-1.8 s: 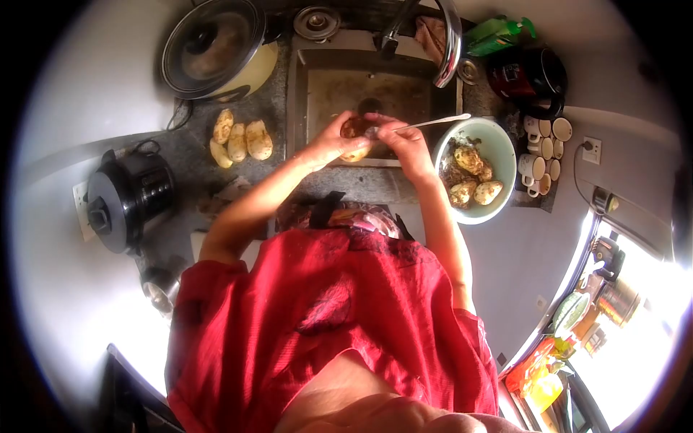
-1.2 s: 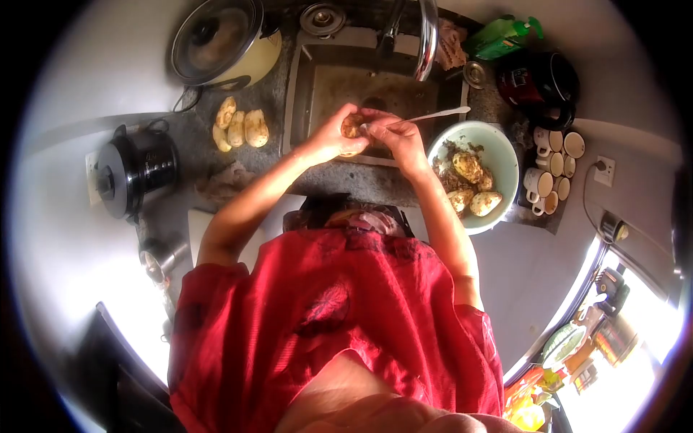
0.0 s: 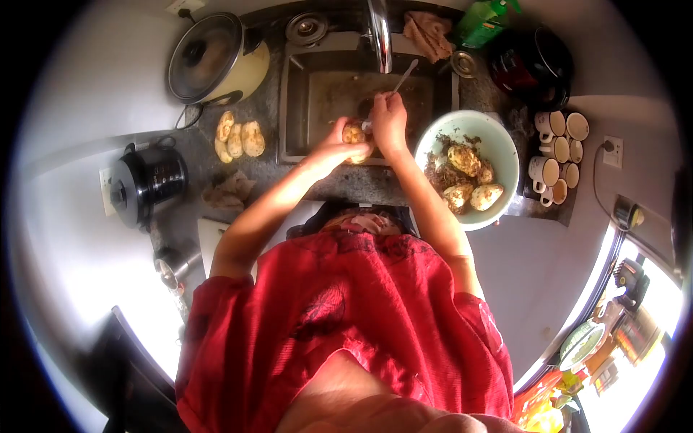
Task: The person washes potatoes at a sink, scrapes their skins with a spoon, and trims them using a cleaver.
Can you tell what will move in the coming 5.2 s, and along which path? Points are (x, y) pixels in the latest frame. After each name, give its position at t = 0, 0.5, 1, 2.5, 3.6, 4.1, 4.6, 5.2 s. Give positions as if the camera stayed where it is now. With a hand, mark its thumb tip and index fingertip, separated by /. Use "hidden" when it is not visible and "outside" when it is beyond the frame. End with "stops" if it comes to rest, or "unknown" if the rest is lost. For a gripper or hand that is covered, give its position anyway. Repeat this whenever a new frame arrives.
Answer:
large potato: (354, 139) (354, 122) (356, 122) (359, 131) (360, 126) (357, 129) (352, 132) (348, 135)
metal spoon: (393, 92) (402, 81) (404, 79) (395, 85) (417, 84) (414, 82) (402, 81) (378, 81)
left hand: (366, 147)/(360, 122) (368, 138)/(360, 110) (369, 141)/(362, 114) (375, 146)/(360, 119) (371, 132)/(363, 113) (365, 147)/(359, 119) (357, 143)/(352, 118) (357, 144)/(354, 121)
right hand: (379, 95)/(379, 101) (391, 85)/(393, 87) (393, 83)/(398, 85) (384, 92)/(390, 95) (399, 87)/(399, 92) (393, 85)/(395, 88) (384, 92)/(388, 95) (367, 87)/(372, 92)

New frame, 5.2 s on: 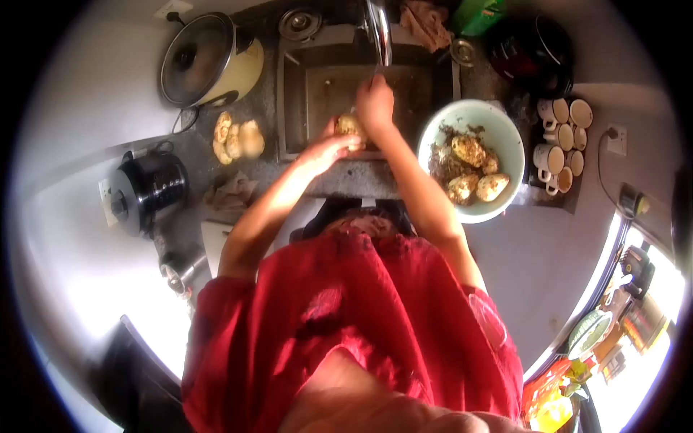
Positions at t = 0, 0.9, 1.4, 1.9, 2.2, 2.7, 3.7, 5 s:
large potato: (349, 130) (339, 126) (339, 127) (345, 131) (347, 133) (349, 138) (373, 122) (378, 131)
metal spoon: (377, 74) (375, 77) (383, 80) (397, 77) (393, 80) (367, 75) (403, 98) hidden
left hand: (358, 140)/(355, 116) (336, 121)/(347, 111) (333, 117)/(348, 115) (331, 114)/(353, 119) (334, 116)/(353, 121) (348, 125)/(354, 119) (374, 104)/(372, 105) (392, 114)/(390, 113)
right hand: (366, 80)/(372, 85) (366, 83)/(371, 87) (373, 83)/(376, 89) (381, 83)/(383, 89) (379, 83)/(382, 87) (365, 84)/(369, 87) (390, 101)/(381, 99) (384, 118)/(373, 115)

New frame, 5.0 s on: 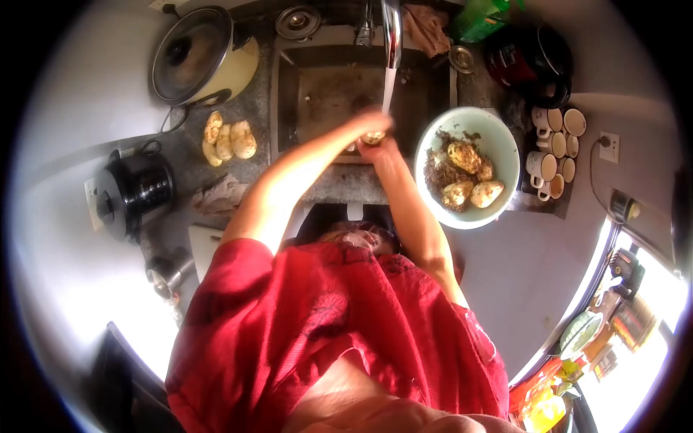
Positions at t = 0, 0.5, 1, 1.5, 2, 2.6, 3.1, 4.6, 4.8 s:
large potato: (374, 135) (348, 135) (319, 116) (372, 34) (329, 119) (333, 119) (337, 125) (221, 188) (216, 176)
metal spoon: hidden (372, 110) (364, 109) (346, 139) (400, 112) (408, 99) (401, 105) (218, 172) hidden
left hand: (389, 119)/(386, 118) (357, 103)/(360, 103) (308, 104)/(332, 107) (374, 31)/(380, 31) (322, 132)/(331, 97) (334, 128)/(336, 102) (318, 111)/(342, 113) (212, 183)/(226, 172) (202, 173)/(227, 152)
right hand: (380, 123)/(369, 119) (361, 121)/(348, 124) (364, 105)/(361, 109) (356, 132)/(355, 134) (380, 116)/(380, 116) (378, 98)/(373, 101) (374, 108)/(370, 110) (241, 174)/(240, 169) (276, 142)/(269, 132)

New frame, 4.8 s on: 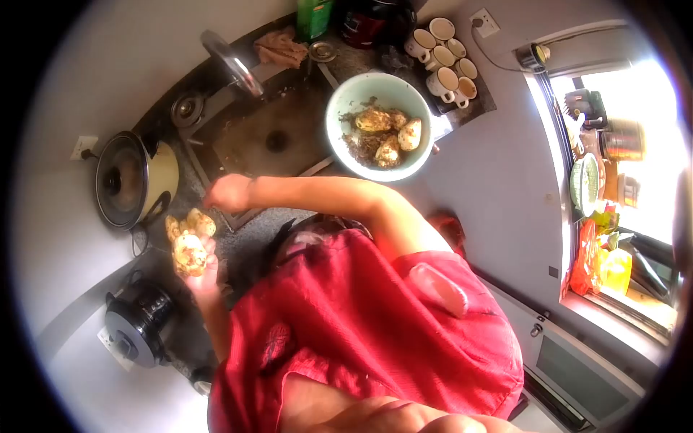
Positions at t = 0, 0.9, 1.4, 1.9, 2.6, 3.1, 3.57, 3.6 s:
large potato: (189, 254) (347, 146) (309, 153) (268, 164) (271, 153) (250, 184) (252, 163) (252, 163)
steel cleaver: (441, 126) (427, 97) (434, 99) (388, 97) (255, 201) (268, 123) (235, 207) (235, 205)
left hand: (179, 258)/(188, 232) (333, 153)/(345, 142) (301, 160)/(311, 140) (265, 168)/(266, 148) (266, 178)/(270, 158) (254, 194)/(251, 169) (227, 189)/(242, 176) (228, 189)/(241, 175)
right hand: (219, 204)/(211, 201) (435, 130)/(435, 118) (455, 126)/(458, 129) (379, 158)/(372, 144) (319, 188)/(308, 160) (308, 156)/(310, 149) (299, 188)/(288, 169) (299, 187)/(288, 168)

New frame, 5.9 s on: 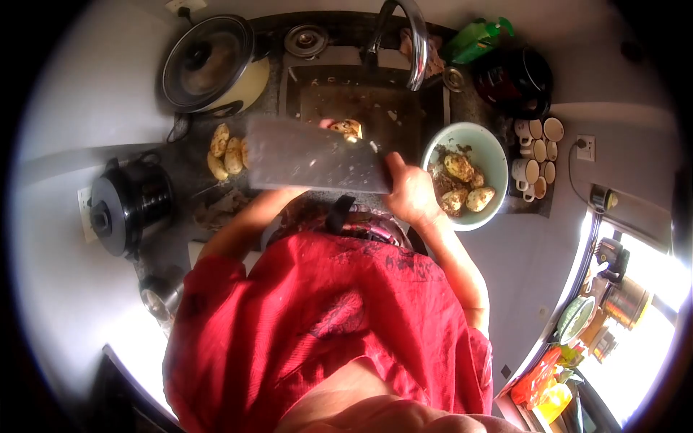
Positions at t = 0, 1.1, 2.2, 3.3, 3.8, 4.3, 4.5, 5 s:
large potato: (345, 130) (340, 136) hidden (339, 143) (346, 127) (340, 129) (354, 118) (363, 136)
steel cleaver: (318, 157) (301, 173) (323, 137) (357, 122) (319, 144) (366, 116) (341, 130) (316, 153)
left hand: (332, 142)/(337, 125) (329, 150)/(331, 134) (349, 161)/(347, 132) (349, 156)/(345, 130) (320, 134)/(332, 124) (326, 128)/(342, 119) (341, 139)/(352, 122) (335, 139)/(350, 135)
right hand: (389, 184)/(393, 166) (381, 192)/(383, 172) (382, 172)/(387, 158) (396, 160)/(401, 154) (385, 176)/(389, 161) (390, 169)/(392, 164) (386, 177)/(392, 163) (384, 185)/(390, 170)

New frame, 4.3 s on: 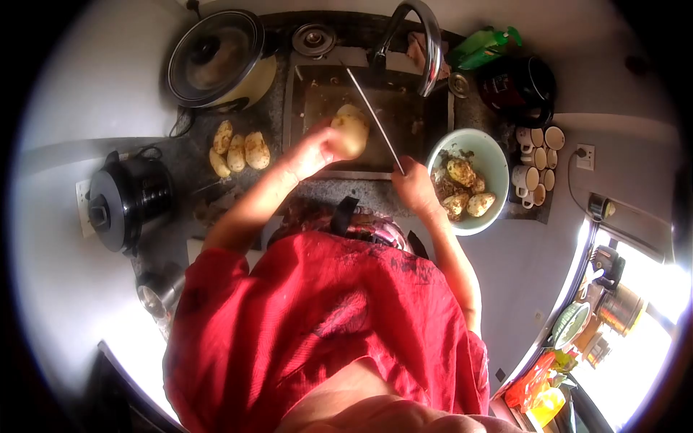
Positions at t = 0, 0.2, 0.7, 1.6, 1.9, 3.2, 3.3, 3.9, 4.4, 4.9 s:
large potato: (349, 131) (363, 120) (371, 139) (378, 124) hidden (327, 145) (347, 135) (360, 157) (358, 161) (325, 166)
steel cleaver: (375, 119) (349, 132) (323, 154) (418, 146) (430, 158) (372, 151) (352, 164) (347, 180) (334, 189) (416, 141)
left hand: (335, 129)/(351, 121) (350, 141)/(361, 124) (343, 140)/(358, 137) (365, 133)/(372, 125) (385, 121)/(382, 112) (322, 154)/(322, 125) (334, 159)/(336, 125) (345, 179)/(349, 152) (348, 171)/(352, 147) (336, 183)/(317, 141)
right hand: (396, 173)/(398, 167) (392, 181)/(399, 167) (390, 188)/(397, 174) (426, 202)/(429, 199) (434, 211)/(436, 207) (400, 184)/(403, 177) (399, 191)/(404, 179) (400, 211)/(407, 193) (401, 220)/(406, 200) (419, 198)/(417, 200)

